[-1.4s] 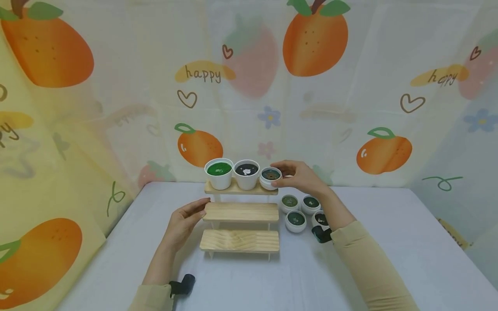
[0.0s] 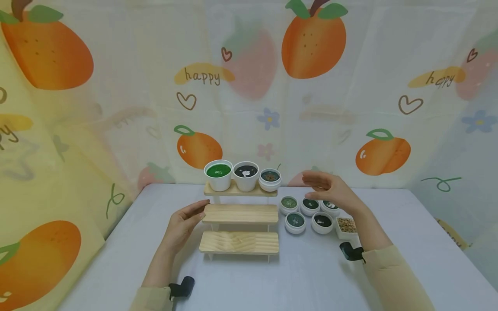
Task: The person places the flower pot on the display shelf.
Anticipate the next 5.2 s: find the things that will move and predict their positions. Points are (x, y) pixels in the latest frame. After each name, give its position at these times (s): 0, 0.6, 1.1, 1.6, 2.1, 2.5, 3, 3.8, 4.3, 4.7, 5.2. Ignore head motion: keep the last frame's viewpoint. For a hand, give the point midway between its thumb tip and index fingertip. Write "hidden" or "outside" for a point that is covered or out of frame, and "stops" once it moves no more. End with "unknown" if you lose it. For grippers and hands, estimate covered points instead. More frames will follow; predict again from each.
square white pot with pebbles: (346, 227) (346, 227) (346, 227) (346, 227) (346, 227) (347, 228) (347, 228) (347, 227) (347, 224) (348, 215) (337, 209)
right hand: (299, 184) (317, 193) (335, 201) (341, 211) (342, 220) (343, 223) (343, 224) (343, 224) (344, 219) (344, 212) (334, 206)

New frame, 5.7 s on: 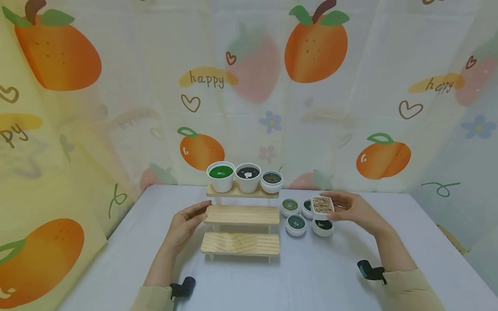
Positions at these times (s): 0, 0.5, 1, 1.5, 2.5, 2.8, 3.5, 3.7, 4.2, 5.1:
square white pot with pebbles: (322, 207) (301, 205) (277, 206) (254, 209) (220, 207) stops
right hand: (318, 205) (296, 203) (273, 203) (250, 207) (217, 204) (216, 204) (214, 204) (214, 204) (214, 204) (229, 207)

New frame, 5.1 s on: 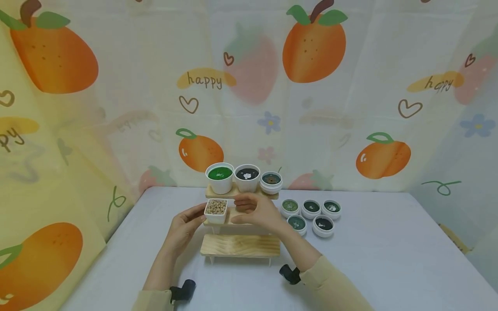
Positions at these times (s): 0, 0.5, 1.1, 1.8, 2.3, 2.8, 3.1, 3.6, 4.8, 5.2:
right hand: (228, 208) (248, 210) (276, 209) (304, 208) (319, 210) (321, 216) (321, 218) stops

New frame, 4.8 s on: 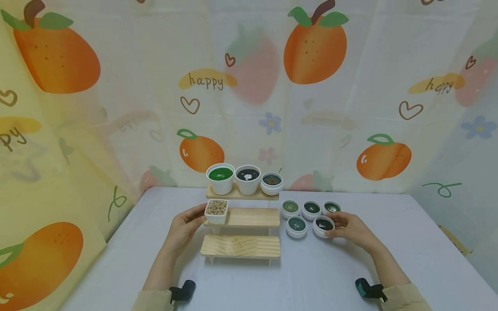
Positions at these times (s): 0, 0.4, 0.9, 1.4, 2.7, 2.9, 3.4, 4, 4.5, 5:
round white pot with black filling: (324, 227) (323, 224) (323, 219) (315, 212) (282, 211) (277, 211) (264, 211) (249, 211) (246, 211) (244, 212)
right hand: (318, 223) (318, 220) (318, 215) (311, 210) (278, 209) (274, 208) (259, 209) (244, 209) stops

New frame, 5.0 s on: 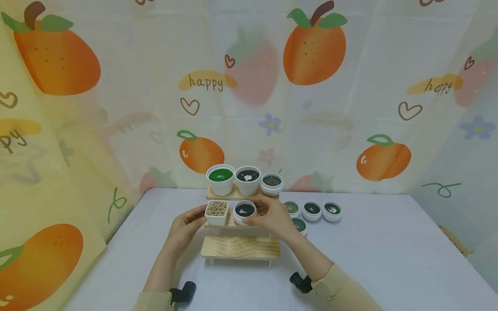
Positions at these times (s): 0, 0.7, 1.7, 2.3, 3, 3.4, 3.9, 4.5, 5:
right hand: (241, 210) (241, 209) (264, 210) (283, 212) (290, 214) (291, 218) (291, 221) (291, 223) (291, 225)

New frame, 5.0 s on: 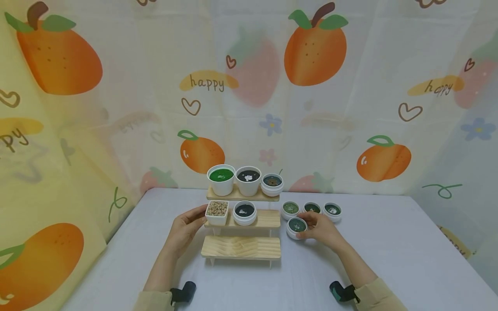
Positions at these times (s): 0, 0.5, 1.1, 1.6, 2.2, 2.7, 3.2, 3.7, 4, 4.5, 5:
round white pot with teal filling: (297, 228) (296, 227) (296, 220) (298, 212) (292, 210) (286, 210) (278, 212) (275, 213) stops
right hand: (291, 225) (290, 224) (291, 218) (293, 209) (287, 207) (282, 207) (273, 209) (269, 210) stops

